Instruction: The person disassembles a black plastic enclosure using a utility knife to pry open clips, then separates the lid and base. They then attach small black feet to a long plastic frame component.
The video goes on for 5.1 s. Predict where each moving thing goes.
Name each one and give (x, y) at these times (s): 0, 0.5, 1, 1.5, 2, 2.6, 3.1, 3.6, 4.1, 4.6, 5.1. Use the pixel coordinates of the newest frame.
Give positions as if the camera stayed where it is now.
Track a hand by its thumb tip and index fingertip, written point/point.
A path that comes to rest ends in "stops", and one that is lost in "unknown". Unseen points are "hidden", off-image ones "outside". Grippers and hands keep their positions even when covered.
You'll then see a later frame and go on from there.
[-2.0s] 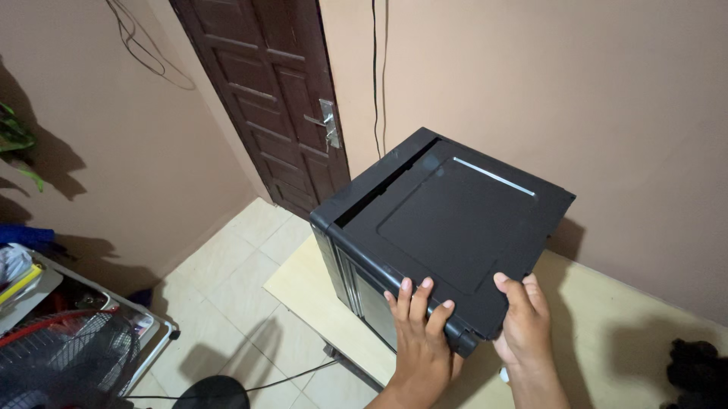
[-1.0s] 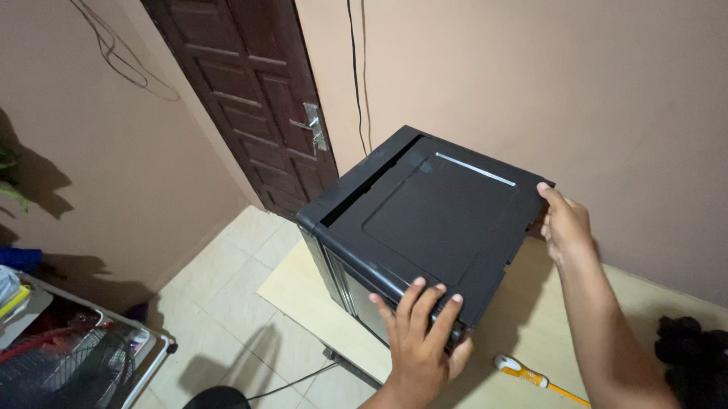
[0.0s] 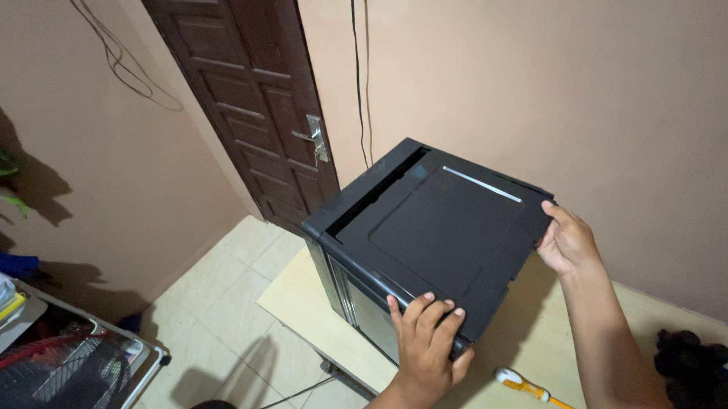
flat black plastic panel: (441, 236) (459, 247) (508, 243) (580, 253) (684, 353) outside outside outside stops
black plastic enclosure: (362, 270) (363, 262) (370, 246) (387, 248) (394, 247) (396, 245) (400, 239) (399, 241) (395, 243) (414, 253) (418, 262)
left hand: (468, 347)/(459, 316) (472, 348)/(455, 310) (467, 343)/(453, 303) (472, 339)/(453, 301) (466, 360)/(454, 307) (461, 373)/(450, 310) (461, 370)/(452, 309) (466, 374)/(456, 310) (420, 347)/(410, 289) (356, 273)/(351, 229) (364, 257)/(341, 224)
right hand: (547, 203)/(529, 199) (563, 205)/(556, 204) (625, 208)/(617, 207) outside/(713, 261) outside outside outside outside outside (443, 384)/(463, 366) (460, 373)/(461, 367)

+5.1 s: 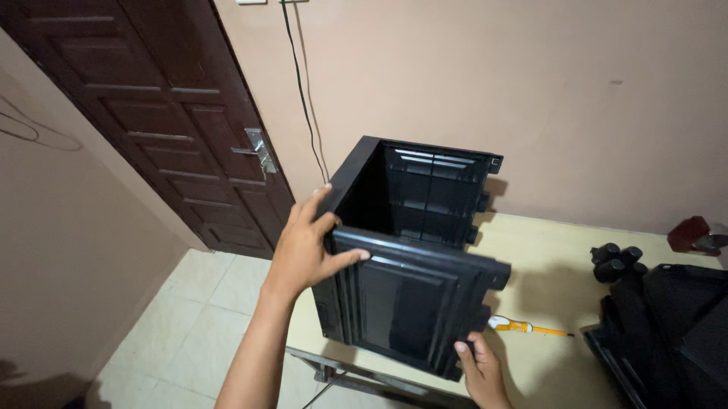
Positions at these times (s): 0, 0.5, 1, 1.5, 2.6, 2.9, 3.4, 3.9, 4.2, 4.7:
black plastic enclosure: (404, 252) (425, 269) (411, 257) (414, 246) (414, 245) (416, 242) (410, 245) (406, 249) (403, 251) (397, 247)
yellow and white screwdriver: (526, 327) (526, 327) (526, 327) (526, 327) (526, 327) (523, 320) (531, 321) (479, 262) (299, 286) (270, 282)
left hand: (366, 258)/(333, 232) (363, 223)/(320, 188) (334, 269)/(322, 257) (332, 244)/(319, 229) (355, 219)/(339, 207) (341, 234)/(327, 222) (338, 288)/(292, 284) (326, 289)/(335, 296) (326, 287)/(333, 295) (328, 284)/(336, 289)
right hand: (459, 345)/(457, 340) (496, 317)/(494, 314) (492, 287)/(483, 290) (494, 265)/(484, 266) (525, 281)/(518, 283) (511, 323)/(528, 318) (527, 321)/(529, 331) (525, 271)/(516, 270) (389, 291)/(354, 271) (367, 279)/(331, 268)

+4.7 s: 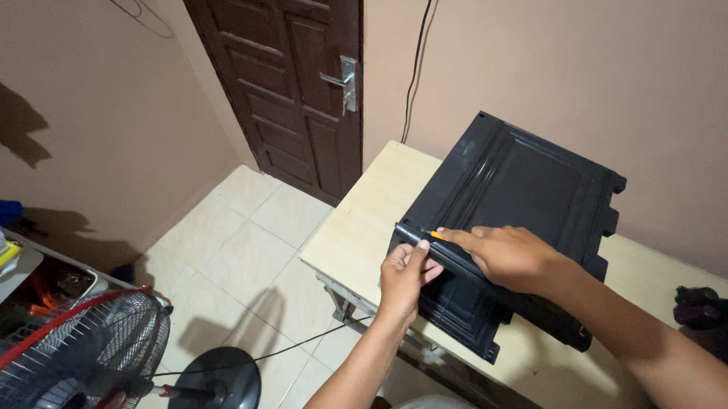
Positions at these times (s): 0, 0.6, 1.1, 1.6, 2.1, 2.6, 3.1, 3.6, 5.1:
black plastic enclosure: (514, 227) (509, 233) (507, 234) (508, 234) (510, 235) (509, 234) (513, 236) (511, 230) (497, 229)
yellow and white screwdriver: (472, 244) (504, 222) (513, 216) (510, 234) (525, 213) (524, 214) (605, 206) (613, 177) (584, 82)
left hand: (424, 242)/(430, 250) (435, 247)/(441, 251) (437, 249)/(438, 253) (435, 242)/(437, 246) (435, 243)/(434, 248) (435, 243)/(437, 245) (446, 254)/(423, 235) (478, 249)/(447, 220) (585, 158)/(574, 139)
right hand: (475, 252)/(435, 228) (480, 240)/(441, 230) (458, 238)/(440, 232) (463, 234)/(444, 227) (467, 228)/(452, 226) (461, 230)/(443, 222) (546, 200)/(528, 187) (545, 171)/(530, 159) (529, 125)/(506, 122)

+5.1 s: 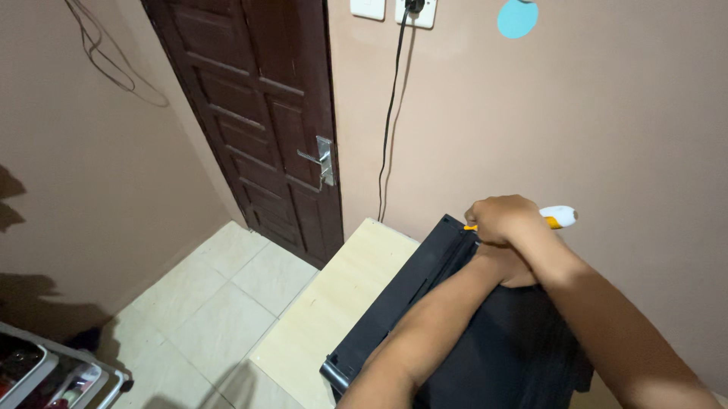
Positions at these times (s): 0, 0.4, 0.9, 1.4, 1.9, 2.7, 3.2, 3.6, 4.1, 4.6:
black plastic enclosure: (466, 335) (463, 337) (460, 337) (457, 338) (458, 335) (461, 339) (460, 343) stops
yellow and white screwdriver: (529, 222) (529, 226) (523, 226) (527, 224) (536, 223) (546, 219) (532, 220) (542, 218) (545, 220) (521, 215)
left hand: (557, 265)/(548, 238) (556, 260)/(551, 236) (555, 256)/(554, 234) (551, 255)/(552, 235) (552, 293)/(558, 263) (558, 308)/(541, 279) (562, 304)/(571, 264) (555, 315)/(535, 287) (561, 317)/(528, 297) (567, 308)/(560, 266)
right hand: (493, 229)/(471, 221) (489, 232)/(471, 220) (484, 231)/(473, 229) (493, 236)/(470, 225) (498, 228)/(478, 223) (501, 232)/(486, 224) (495, 233)/(490, 235) (505, 232)/(500, 234) (507, 235)/(493, 235) (485, 230)/(487, 231)

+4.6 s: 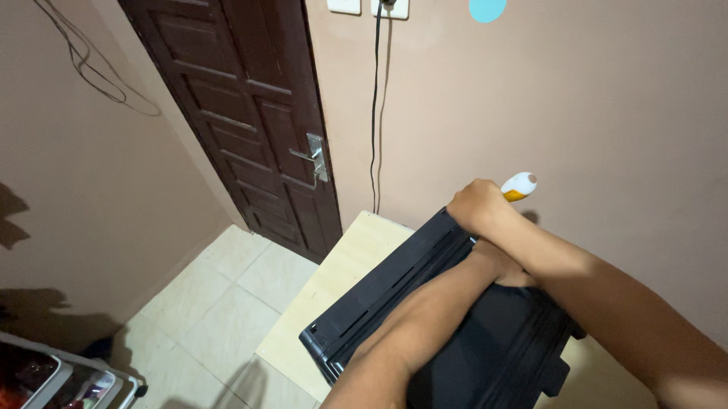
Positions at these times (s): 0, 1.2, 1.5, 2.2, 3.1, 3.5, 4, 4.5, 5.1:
black plastic enclosure: (449, 327) (456, 339) (464, 333) (445, 339) (456, 325) (459, 325) (458, 324) (460, 325) (453, 327)
yellow and white screwdriver: (503, 197) (463, 235) (407, 297) (382, 267) (522, 175) (500, 177) (509, 216) (484, 177) (514, 218)
left hand: (551, 282)/(544, 243) (353, 391)/(290, 373) (357, 391)/(353, 398) (319, 354)/(331, 373) (323, 345)/(338, 367) (324, 344)/(338, 368) (332, 346)/(341, 365) stops
right hand: (470, 214)/(472, 215) (459, 246)/(448, 246) (410, 304)/(397, 301) (366, 308)/(355, 310) (496, 198)/(477, 198) (482, 207)/(466, 204) (483, 219)/(467, 216) (460, 211)/(463, 213) (480, 222)/(466, 218)

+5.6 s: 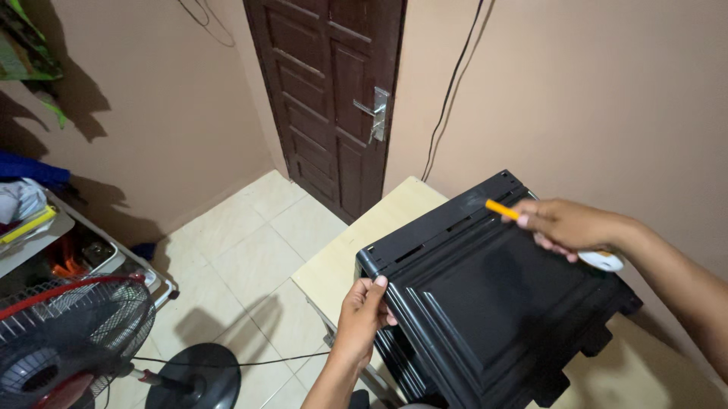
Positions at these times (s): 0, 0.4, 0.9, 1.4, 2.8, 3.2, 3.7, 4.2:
yellow and white screwdriver: (544, 231) (494, 245) (450, 240) (466, 290) (586, 191) (574, 166) (553, 173) (559, 201)
left hand: (381, 277)/(384, 293) (373, 276)/(383, 291) (371, 275)/(384, 291) (374, 274)/(385, 292) (374, 279)/(385, 296) (373, 276)/(386, 293) (411, 295)/(409, 290) (410, 297)/(411, 294)
right hand: (529, 224)/(517, 225) (503, 256)/(479, 243) (454, 252)/(441, 240) (478, 299)/(459, 274) (606, 182)/(633, 179) (584, 156)/(601, 148) (556, 168)/(568, 154) (570, 203)/(587, 197)

